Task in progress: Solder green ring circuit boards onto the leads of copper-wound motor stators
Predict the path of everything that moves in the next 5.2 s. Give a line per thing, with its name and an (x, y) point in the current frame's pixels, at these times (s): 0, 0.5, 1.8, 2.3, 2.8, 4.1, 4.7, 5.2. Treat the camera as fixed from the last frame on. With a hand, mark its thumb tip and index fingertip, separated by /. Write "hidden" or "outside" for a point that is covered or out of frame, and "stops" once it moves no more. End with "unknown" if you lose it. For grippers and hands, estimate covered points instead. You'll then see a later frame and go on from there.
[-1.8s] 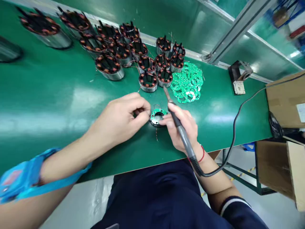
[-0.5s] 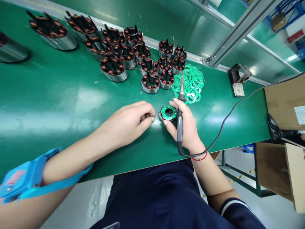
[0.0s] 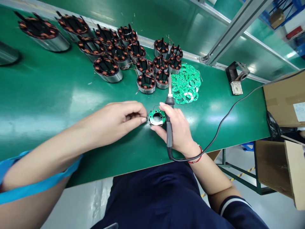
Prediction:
soldering iron: (170, 122) (165, 125) (173, 124) (174, 127) (170, 126) (184, 127) (185, 129) (194, 116)
left hand: (144, 118)/(144, 124) (151, 114)/(147, 117) (144, 113)/(141, 117) (158, 125)/(157, 109) (159, 125)/(161, 106) unknown
right hand: (151, 126)/(157, 104) (152, 128)/(146, 115) (158, 123)/(161, 102) (162, 121)/(164, 108) (157, 124)/(160, 107) (173, 125)/(177, 110) (174, 124)/(178, 111) (186, 110)/(183, 99)

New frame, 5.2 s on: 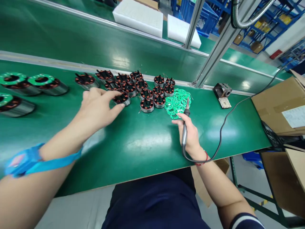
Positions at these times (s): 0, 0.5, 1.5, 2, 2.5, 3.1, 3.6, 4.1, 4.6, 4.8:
soldering iron: (185, 127) (172, 123) (193, 139) (191, 138) (190, 138) (186, 134) (185, 134) (185, 134) (184, 135) (182, 129)
copper-wound stator: (122, 99) (127, 125) (152, 128) (151, 127) (147, 124) (148, 123) (148, 123) (149, 124) (155, 135) (156, 135)
green ring circuit board: hidden hidden hidden hidden hidden hidden hidden hidden (170, 126) (166, 132)
small bunch of green ring boards: hidden (166, 115) (158, 116) stops
left hand: (129, 103)/(124, 97) (129, 130)/(125, 117) (155, 132)/(155, 122) (154, 132)/(155, 121) (152, 129)/(150, 117) (149, 127)/(153, 117) (148, 126)/(153, 117) (148, 125)/(154, 118) (156, 139)/(158, 124) (158, 141)/(162, 130)
right hand: (178, 123)/(174, 114) (170, 126)/(163, 116) (179, 134)/(180, 133) (177, 134)/(179, 132) (178, 133)/(179, 130) (172, 131)/(174, 127) (171, 131)/(173, 127) (174, 131)/(175, 123) (170, 129)/(176, 119) (169, 126)/(171, 117)

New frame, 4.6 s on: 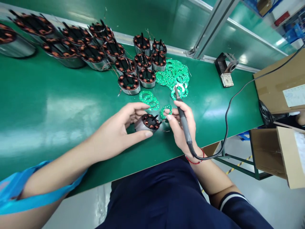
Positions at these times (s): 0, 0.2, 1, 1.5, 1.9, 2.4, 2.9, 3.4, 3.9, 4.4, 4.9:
soldering iron: (184, 122) (181, 115) (170, 117) (165, 122) (174, 124) (177, 124) (167, 118) (165, 122) (191, 123) (181, 116) (172, 110)
copper-wound stator: (147, 123) (149, 123) (158, 120) (152, 118) (159, 122) (160, 119) (158, 117) (154, 115) (154, 113) (155, 113) (158, 108)
green ring circuit board: (166, 112) (161, 120) (163, 113) (158, 117) (161, 121) (161, 117) (158, 116) (154, 114) (155, 112) (155, 111) (159, 106)
left hand: (150, 128)/(150, 109) (153, 130)/(156, 116) (148, 119)/(154, 111) (152, 121)/(158, 111) (163, 125)/(165, 115) (164, 120)/(165, 111) (148, 120)/(146, 121) (152, 108)/(148, 111) (146, 109)/(143, 114) (144, 110)/(142, 116) (147, 112)/(147, 113)
right hand: (167, 115)/(173, 103) (165, 113)/(167, 100) (162, 116)/(157, 99) (156, 120)/(154, 102) (170, 124)/(162, 106) (168, 121)/(167, 108) (158, 120)/(150, 103) (153, 119)/(145, 107) (176, 119)/(170, 117) (167, 114)/(165, 93) (159, 115)/(160, 92)

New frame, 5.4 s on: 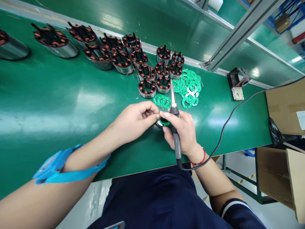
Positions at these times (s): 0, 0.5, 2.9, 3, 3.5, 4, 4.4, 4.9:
soldering iron: (175, 127) (201, 136) (170, 134) (180, 135) (200, 139) (195, 126) (181, 122) (177, 127)
copper-wound stator: (163, 121) (163, 120) (156, 120) (160, 119) (163, 120) (164, 120) (162, 120) (164, 119)
left hand: (161, 115)/(157, 118) (154, 114)/(152, 119) unknown
right hand: (165, 126)/(160, 113) (185, 129)/(178, 120) (163, 127)/(155, 116) (168, 127)/(162, 114) (183, 134)/(176, 128) (184, 124)/(188, 105) (164, 123)/(175, 102) (164, 124)/(170, 109)

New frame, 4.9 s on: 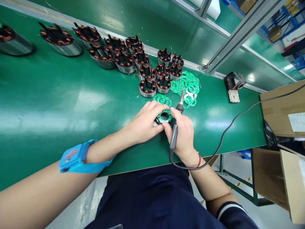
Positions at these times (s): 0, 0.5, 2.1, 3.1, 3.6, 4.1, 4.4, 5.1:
soldering iron: (176, 126) (179, 123) (168, 109) (182, 125) (196, 134) (195, 132) (194, 132) (191, 130)
copper-wound stator: (163, 118) (169, 116) outside outside hidden hidden hidden hidden
copper-wound stator: (148, 88) (148, 88) (148, 88) (150, 121) (146, 118) (149, 115) stops
green ring circuit board: (164, 116) (171, 115) outside hidden hidden hidden hidden hidden
small bunch of green ring boards: (163, 101) (163, 101) (161, 100) (169, 108) stops
left hand: (165, 123)/(170, 110) (165, 122)/(169, 110) (99, 93)/(104, 76) (152, 131)/(150, 114) (146, 123)/(151, 116) (151, 122)/(155, 110) (153, 121)/(157, 111) (153, 121)/(157, 113)
right hand: (164, 122)/(169, 108) (165, 119)/(174, 105) (160, 115)/(159, 101) (173, 122)/(170, 111) (183, 127)/(182, 123) (180, 126)/(178, 125) (180, 126)/(177, 126) (178, 125)/(177, 120)

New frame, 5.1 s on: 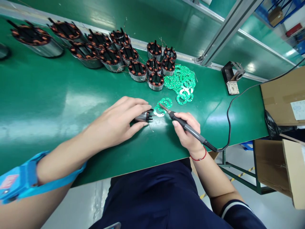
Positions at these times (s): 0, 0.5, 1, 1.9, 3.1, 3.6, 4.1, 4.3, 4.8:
soldering iron: (188, 127) (190, 128) (190, 128) (175, 122) (174, 123) (163, 113) (169, 124) (175, 122) (177, 120)
copper-wound stator: (144, 116) (143, 115) (141, 114) (143, 114) (155, 120) (155, 115) (155, 116) (156, 117) (157, 114)
green ring circuit board: (159, 112) (159, 112) (159, 112) (159, 110) (166, 122) (156, 110) (157, 114) (157, 115) (158, 112)
left hand: (148, 120)/(152, 111) (147, 120)/(151, 109) (146, 119)/(150, 107) (146, 118)/(152, 108) (147, 122)/(154, 118) (151, 118)/(157, 109) (155, 118)/(159, 109) (161, 119)/(163, 111) (163, 116)/(163, 104)
right hand: (174, 122)/(173, 117) (174, 123)/(173, 122) (176, 123)/(174, 122) (167, 120)/(162, 107) (160, 128)/(166, 108) (159, 113)/(150, 96) (160, 123)/(158, 104) (167, 120)/(165, 104) (166, 118)/(169, 103)

